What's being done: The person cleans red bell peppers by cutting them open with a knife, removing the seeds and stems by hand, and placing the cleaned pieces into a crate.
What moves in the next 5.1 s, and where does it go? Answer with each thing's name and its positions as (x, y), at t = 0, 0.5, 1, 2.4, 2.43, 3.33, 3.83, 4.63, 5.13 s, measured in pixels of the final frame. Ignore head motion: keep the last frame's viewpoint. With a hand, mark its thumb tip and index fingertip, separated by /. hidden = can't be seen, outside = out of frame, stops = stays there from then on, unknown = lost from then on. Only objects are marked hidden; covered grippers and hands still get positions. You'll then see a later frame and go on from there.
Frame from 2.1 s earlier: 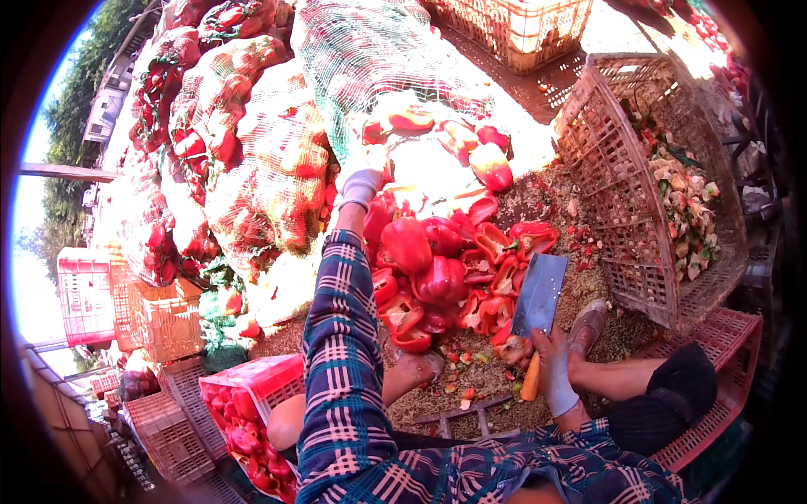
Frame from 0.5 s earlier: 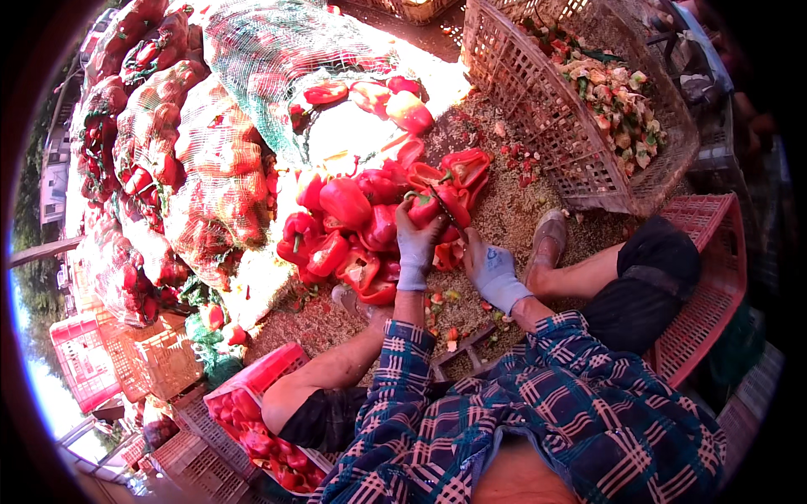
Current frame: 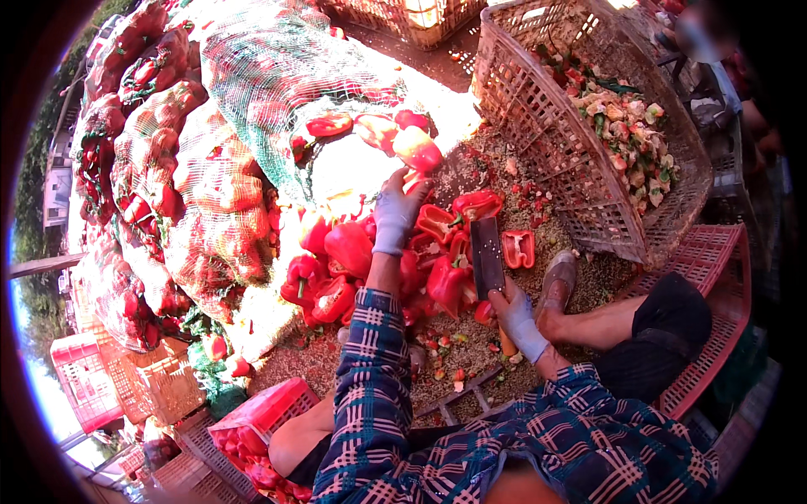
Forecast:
cleaver with orange handle: (489, 267) (494, 270) (493, 248) (483, 265) (483, 265) (457, 252) (483, 255) (477, 259) (478, 260)
red bell pepper: (417, 149) (419, 148) (424, 203) (432, 266) (432, 266) hidden hidden hidden hidden
red bell pepper: (377, 131) (377, 131) (377, 131) (380, 137) (383, 137) (435, 261) stops
long red bell pepper: (329, 123) (329, 123) (329, 123) (329, 123) (329, 123) (329, 123) (329, 123) (329, 123) (408, 120)
red bell pepper: (299, 146) (299, 146) (299, 146) (299, 146) (299, 146) (299, 146) (299, 146) (342, 125) (326, 126)
left hand: (428, 184)/(402, 168) (428, 149)/(398, 143) (418, 204)/(415, 196) (372, 145)/(363, 146) (374, 147)/(366, 148) (428, 266)/(428, 260) (401, 184)/(391, 175) (360, 124)/(352, 108) (411, 128)/(405, 89)
right hand: (492, 292)/(490, 287) (493, 297)/(492, 293) (499, 287)/(506, 262) (485, 290)/(484, 285) (485, 290)/(484, 285) (473, 287)/(481, 269) (486, 276)/(484, 275) (479, 284)/(478, 281) (482, 285)/(480, 281)

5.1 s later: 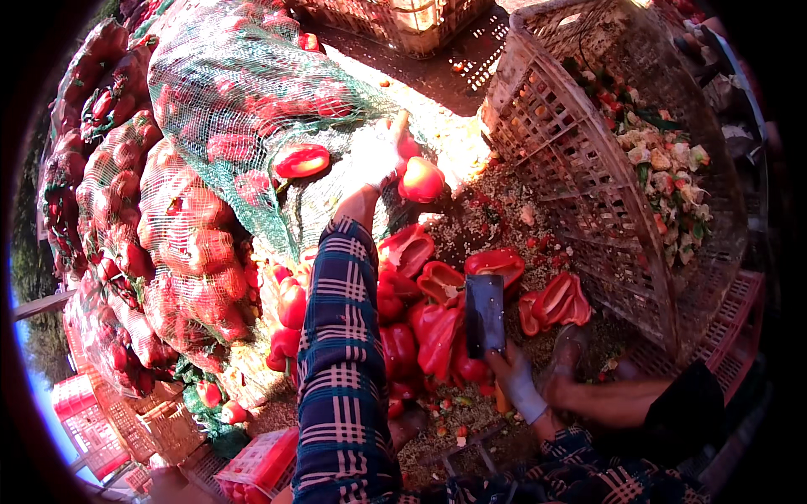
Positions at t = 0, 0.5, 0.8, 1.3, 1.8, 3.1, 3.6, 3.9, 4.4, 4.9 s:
cleaver with orange handle: (485, 325) (500, 313) (485, 353) (464, 330) (517, 307) (446, 350) (450, 205) (461, 214) (480, 221) (480, 221)
round red bell pepper: (421, 180) (421, 180) (421, 180) (421, 180) (421, 180) (428, 397) (404, 441) (399, 451) (404, 482) (420, 471)
long red bell pepper: (403, 149) (387, 251) (426, 298) (417, 372) (433, 341) stops
left hand: (408, 162)/(400, 111) (378, 239)/(368, 222) (389, 284)/(407, 273) (415, 359)/(411, 341) (453, 250)/(446, 199) (437, 388)/(406, 358) (394, 434)/(387, 396) (363, 450)/(370, 411) (400, 491)/(385, 409) (435, 457)/(424, 420)
right hand: (489, 355)/(487, 348) (502, 350)/(505, 338) (489, 392)/(500, 366) (471, 360)/(471, 346) (515, 338)/(512, 334) (466, 390)/(472, 372) (485, 258)/(485, 232) (464, 251)/(454, 220) (424, 442)/(386, 432) (431, 451)/(419, 424)

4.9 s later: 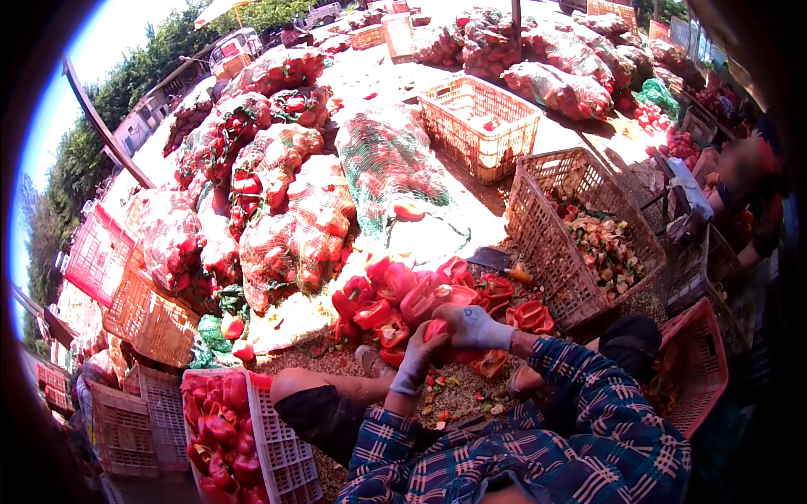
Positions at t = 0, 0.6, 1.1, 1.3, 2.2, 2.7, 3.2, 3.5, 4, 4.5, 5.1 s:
round red bell pepper: (435, 333) (454, 349) (425, 349) (251, 389) (229, 429) hidden hidden hidden hidden hidden hidden
long red bell pepper: (456, 296) (456, 296) (456, 296) (456, 296) (456, 296) (456, 296) (456, 296) (456, 296) (456, 296) (453, 323) (450, 356)
pale pepper core: hidden (467, 337) (473, 293) (477, 301) (409, 317) (425, 337) (447, 349) (459, 318) hidden hidden hidden
left hand: (445, 335)/(442, 321) (452, 343)/(460, 332) (406, 339)/(408, 326) (250, 382)/(248, 369) (242, 426)/(227, 417) (426, 350)/(422, 339) (447, 358)/(449, 349) (452, 344)/(450, 343) (431, 343)/(435, 342) (431, 349)/(435, 347) (452, 358)/(453, 345)
right hand: (441, 340)/(440, 318) (468, 331)/(466, 326) (476, 293)/(480, 280) (479, 299)/(480, 293) (422, 300)/(400, 302) (428, 351)/(428, 325) (445, 353)/(457, 335) (452, 321)/(468, 306) (491, 273)/(486, 248) (446, 312)/(449, 299) (446, 330)/(460, 316)

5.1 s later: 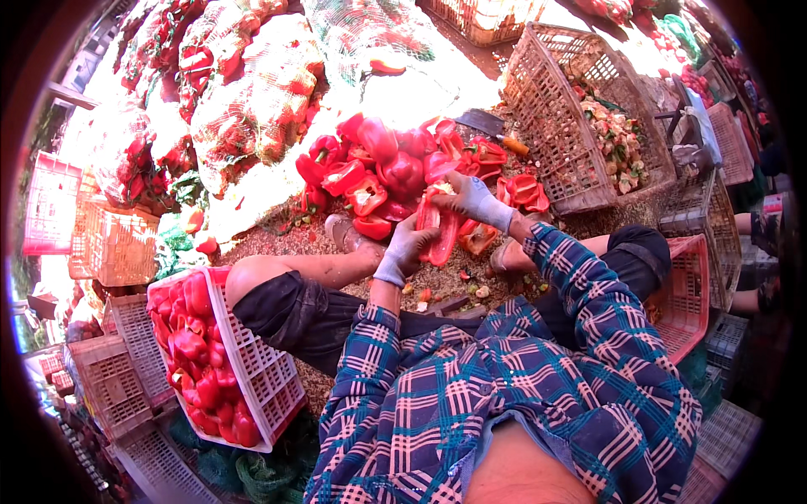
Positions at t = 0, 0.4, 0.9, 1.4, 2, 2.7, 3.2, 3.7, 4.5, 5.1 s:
long red bell pepper: (438, 227) (392, 223) (123, 401) (181, 387) hidden hidden hidden hidden hidden hidden
pepper core with red rim: (440, 192) (442, 170) (426, 174) (386, 181) (371, 196) (416, 224) (451, 210) (459, 237) (575, 174) hidden
left hand: (439, 229)/(439, 213) (393, 224)/(391, 208) (128, 395)/(115, 399) (193, 373)/(176, 372) (372, 225)/(355, 203) (402, 230)/(406, 222) (433, 222)/(433, 220) (456, 233)/(457, 232) (432, 223)/(442, 210) (399, 225)/(411, 219)
right hand: (432, 195)/(447, 180) (448, 161)/(438, 167) (431, 167)/(420, 176) (392, 179)/(382, 178) (377, 187)/(376, 178) (416, 223)/(421, 210) (437, 219)/(447, 207) (462, 216)/(449, 230) (567, 180)/(563, 169) (459, 206)/(476, 169)

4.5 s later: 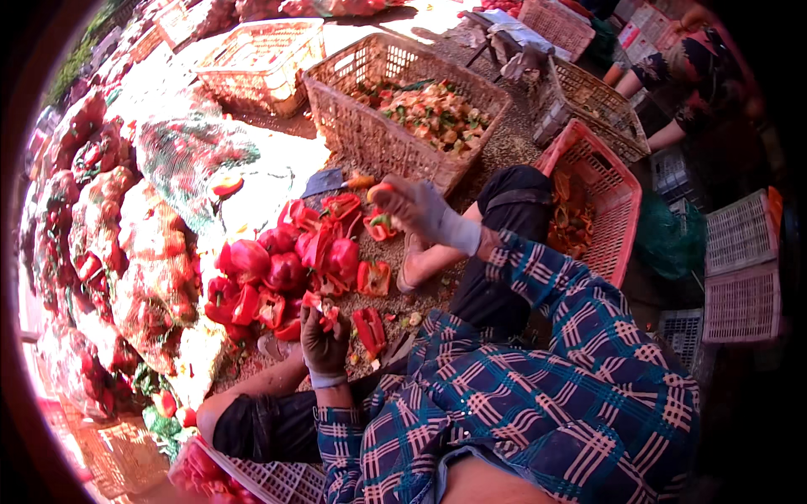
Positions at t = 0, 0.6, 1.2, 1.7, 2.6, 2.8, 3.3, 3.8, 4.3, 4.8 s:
split red bell pepper: (340, 258) (329, 258) (301, 267) (303, 304) (297, 310) (185, 494) outside (194, 491) (187, 494) hidden
left hand: (313, 316)/(313, 301) (300, 329)/(306, 318) (301, 315)/(318, 303) (315, 319)/(297, 301) (294, 327)/(271, 314) (199, 478)/(174, 490) outside (204, 485)/(186, 477) (190, 476)/(181, 472) (191, 475)/(174, 474)
right hand: (374, 209)/(372, 197) (340, 275)/(334, 233) (312, 284)/(312, 231) (322, 310)/(295, 272) (319, 256)/(312, 238) (328, 270)/(318, 256) (326, 200)/(316, 192) (328, 231)/(324, 224) (334, 258)/(329, 251) (360, 267)/(356, 247)

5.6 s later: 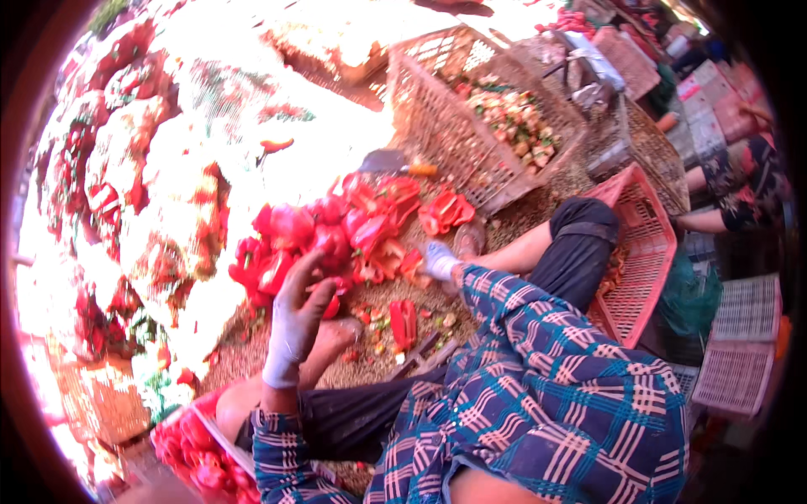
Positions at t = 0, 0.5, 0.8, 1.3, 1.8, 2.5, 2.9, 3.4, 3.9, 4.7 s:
orange-red split bell pepper: (415, 266) (415, 259) (387, 255) (390, 242) (389, 253) (402, 281) (382, 277) (372, 279) (360, 286) (388, 296)
split red bell pepper: (445, 212) (445, 212) (445, 212) (445, 212) (445, 212) (445, 212) (445, 212) (445, 212) (432, 215) (425, 207)
pale pepper core: hidden hidden hidden hidden (396, 249) (399, 251) (382, 242) (430, 139) hidden hidden
left hand: (321, 283)/(315, 257) (415, 272)/(407, 243) (404, 267)/(406, 248) (394, 256)/(383, 234) (380, 267)/(380, 248) (395, 278)/(388, 253) (375, 283)/(364, 259) (361, 285)/(354, 266) (350, 290)/(330, 267) (371, 295)/(363, 275)
right hand: (417, 270)/(408, 240) (415, 253)/(396, 244) (396, 240)/(374, 228) (382, 240)/(389, 195) (395, 269)/(373, 229) (397, 271)/(392, 237) (378, 256)/(382, 230) (425, 152)/(433, 125) (437, 232)/(429, 197) (440, 216)/(429, 192)

